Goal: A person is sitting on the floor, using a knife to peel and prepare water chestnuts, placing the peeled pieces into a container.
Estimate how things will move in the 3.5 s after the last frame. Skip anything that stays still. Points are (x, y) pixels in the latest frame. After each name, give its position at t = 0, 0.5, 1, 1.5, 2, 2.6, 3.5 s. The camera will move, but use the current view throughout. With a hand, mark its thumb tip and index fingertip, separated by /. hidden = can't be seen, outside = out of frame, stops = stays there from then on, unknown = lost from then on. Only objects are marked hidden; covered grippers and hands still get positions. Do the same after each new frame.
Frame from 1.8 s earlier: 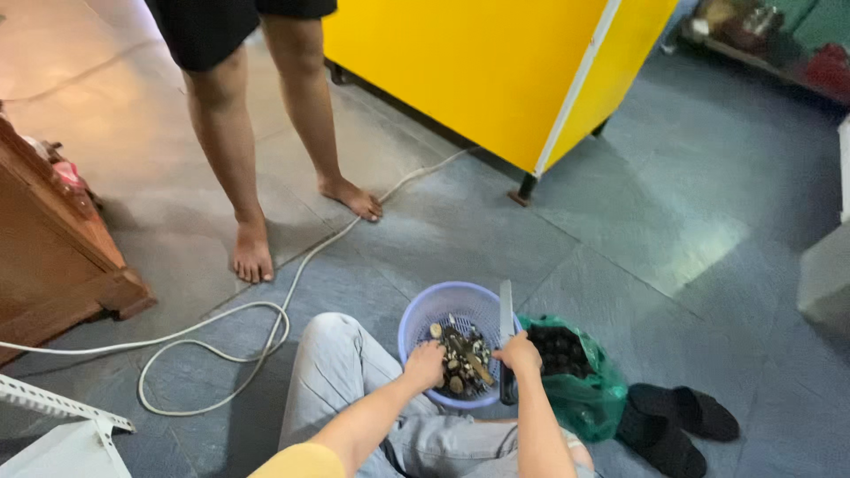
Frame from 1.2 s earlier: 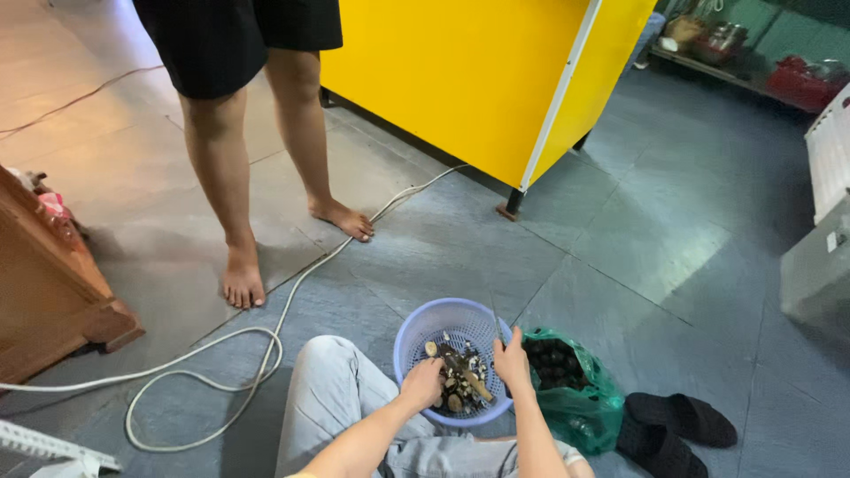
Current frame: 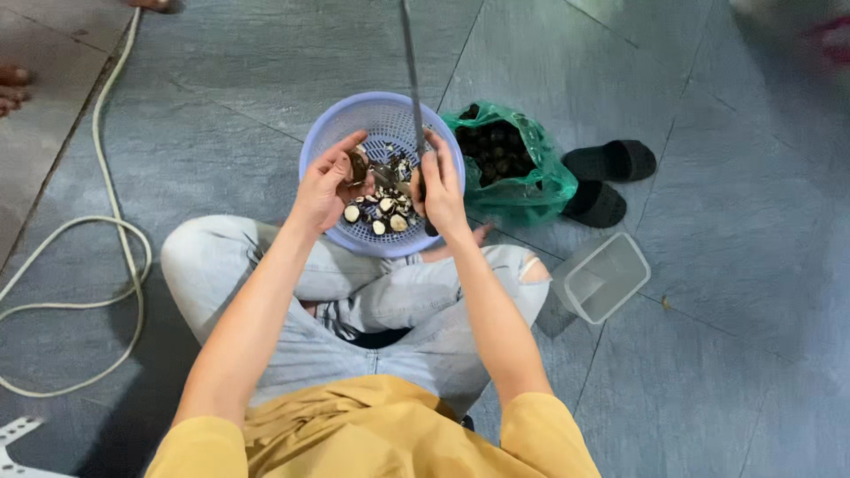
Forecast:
long knife with black handle: (417, 113) (380, 120) (340, 127) (330, 142) (330, 140) (344, 131) (436, 152)
left hand: (345, 153)/(359, 135) (361, 173)/(361, 143) (364, 170)/(357, 145) (359, 171)/(351, 152) (362, 170)/(356, 153) (361, 170)/(353, 153) (345, 167)/(343, 152)
right hand: (432, 152)/(425, 131) (398, 173)/(392, 147) (380, 174)/(379, 139) (370, 189)/(367, 156) (370, 186)/(371, 153) (397, 165)/(396, 143) (441, 154)/(438, 132)

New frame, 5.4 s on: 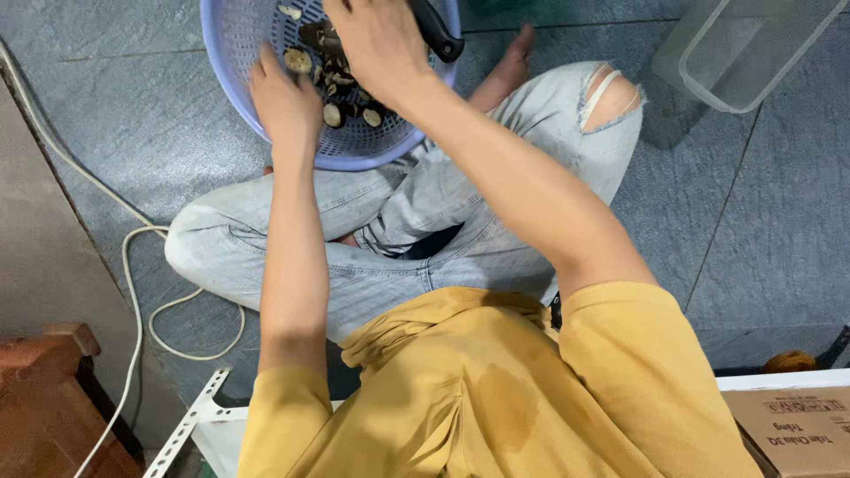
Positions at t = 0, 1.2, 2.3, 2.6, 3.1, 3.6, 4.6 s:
small knife with wooden handle: (328, 40) hidden (268, 56) (266, 47) (276, 20) (270, 31) (271, 39)
water chestnut: (297, 61) (331, 61) (266, 75) (281, 77) (250, 44) (255, 53) (243, 58)
left hand: (301, 76)/(264, 44) (336, 66)/(322, 56) (256, 67)/(240, 77) (273, 69)/(265, 62) (258, 56)/(236, 27) (266, 63)/(248, 35) (248, 58)/(234, 54)
right hand: (357, 31)/(344, 13) (324, 14)/(330, 6) (278, 77)/(275, 59) (279, 66)/(281, 59) (289, 45)/(303, 48) (283, 58)/(292, 58) (278, 63)/(288, 60)

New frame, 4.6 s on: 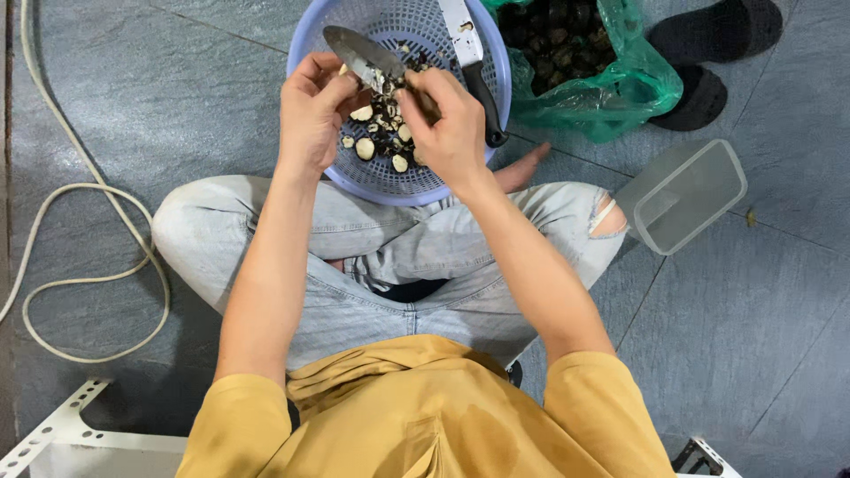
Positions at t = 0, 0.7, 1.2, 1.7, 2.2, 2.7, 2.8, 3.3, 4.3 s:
small knife with wooden handle: (389, 72) (407, 44) (408, 57) (394, 65) (406, 30) (391, 48) (382, 32) (379, 22) (683, 112)
water chestnut: (348, 73) (364, 73) (366, 77) (356, 71) (363, 59) (342, 76) (344, 84) (353, 96) (654, 117)
left hand: (353, 75)/(342, 67) (360, 80)/(358, 65) (364, 81)/(360, 68) (363, 74)/(350, 70) (357, 59)/(350, 50) (351, 72)/(338, 67) (352, 77)/(337, 69) (359, 94)/(344, 85) (361, 109)/(346, 90)
right hand: (401, 93)/(409, 95) (419, 73)/(424, 85) (420, 82)/(425, 88) (410, 92)/(414, 90) (420, 70)/(434, 46) (409, 58)/(413, 36) (394, 57)/(401, 31) (392, 44)/(402, 47) (616, 143)/(647, 129)

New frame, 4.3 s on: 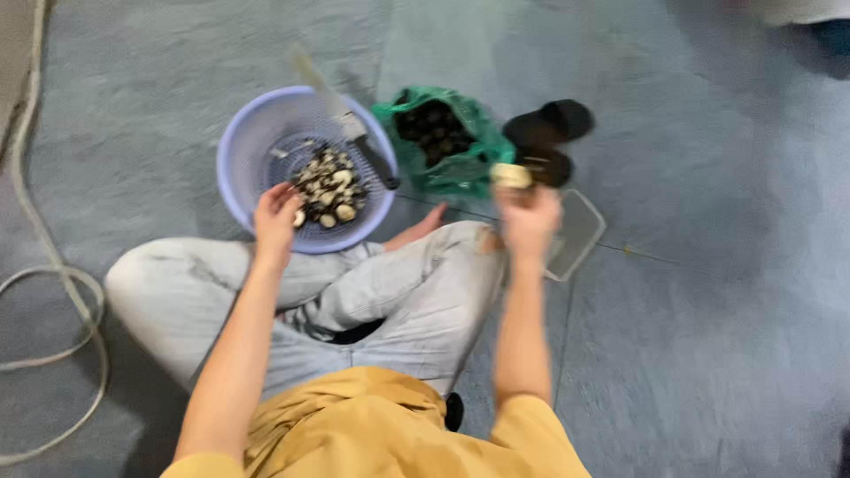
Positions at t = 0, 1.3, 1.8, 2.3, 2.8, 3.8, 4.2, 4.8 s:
small knife with wooden handle: (529, 170) (474, 179) (438, 152) (411, 97) (296, 168) (436, 201) (438, 198) (435, 212)
water chestnut: (510, 175) hidden hidden hidden (470, 187) stops
water chestnut: hidden hidden hidden (292, 187) (303, 185) (308, 194) stops
clear plastic container: (568, 236) (501, 181) (461, 159) (474, 166) stops
left hand: (299, 200)/(286, 187) (296, 200)/(292, 185) (291, 199)/(282, 188) (300, 188)/(289, 183) (308, 181)/(304, 176) (313, 194)/(310, 184) (315, 194)/(312, 184) (321, 194)/(312, 183)
right hand: (492, 197)/(510, 184) (462, 191)/(468, 193) (425, 163)/(443, 167) (391, 114)/(391, 128) (292, 185)/(315, 188) (412, 174)/(425, 189) (415, 170)/(428, 181) (400, 195)/(423, 205)

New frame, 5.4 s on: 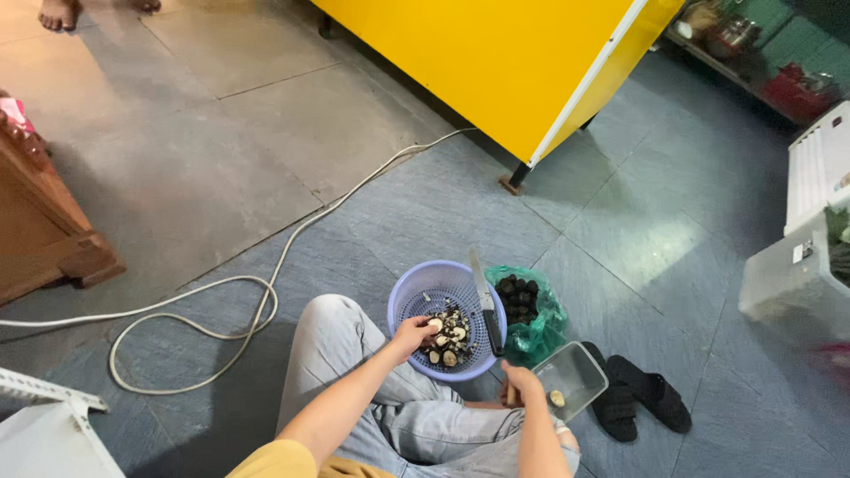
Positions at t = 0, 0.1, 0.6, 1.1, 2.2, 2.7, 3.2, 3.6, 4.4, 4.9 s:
small knife with wooden handle: (511, 393) (517, 393) (517, 393) (519, 390) (518, 383) (488, 307) (439, 307) (458, 304) (448, 308) (450, 308)
water chestnut: (434, 325) (434, 323) (434, 325) (438, 324) (438, 324) (430, 324) (417, 310) (435, 320) (420, 312) (425, 315)
left hand: (439, 326)/(438, 317) (438, 326)/(438, 318) (441, 327)/(438, 320) (443, 326)/(443, 319) (446, 326)/(441, 317) (435, 325)/(432, 321) (421, 305)/(418, 303) (434, 316)/(435, 313) (420, 310)/(420, 309) (424, 314)/(424, 313)
right hand: (502, 357)/(507, 379) (502, 358)/(504, 382) (503, 358)/(512, 378) (509, 356)/(513, 375) (497, 351)/(513, 366) (482, 314)/(487, 316) (443, 317)/(447, 319) (457, 314)/(461, 327) (450, 317)/(450, 328) (451, 320)/(450, 332)

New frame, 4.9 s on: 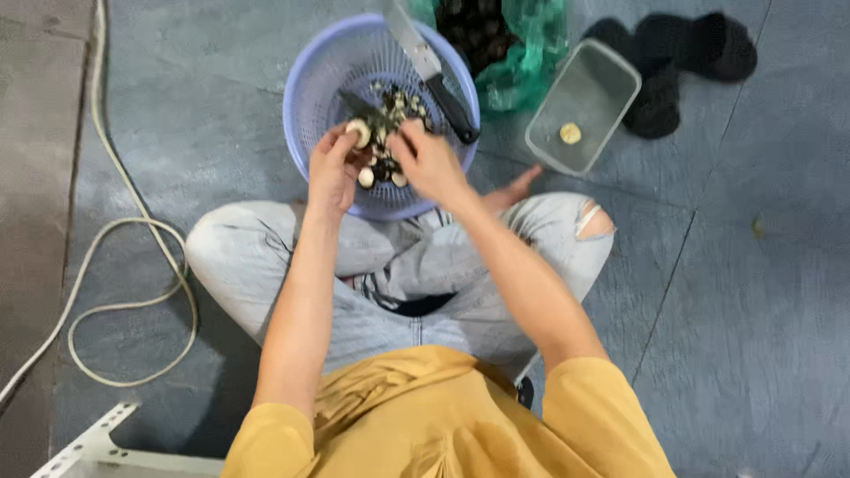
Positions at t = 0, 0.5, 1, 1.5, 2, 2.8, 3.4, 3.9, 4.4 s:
small knife with wooden handle: (379, 119) (377, 121) (376, 118) (371, 129) (370, 136) (383, 108) (373, 129) (387, 106) (385, 105)
water chestnut: (357, 133) (350, 129) (347, 130) (345, 136) (342, 144) (353, 130) (340, 136) (342, 127) (352, 130)
left hand: (355, 134)/(355, 129) (348, 127)/(346, 124) (343, 127)/(339, 124) (345, 131)/(340, 127) (347, 134)/(340, 128) (354, 127)/(347, 116) (346, 128)/(337, 123) (345, 123)/(336, 111) (352, 128)/(343, 117)

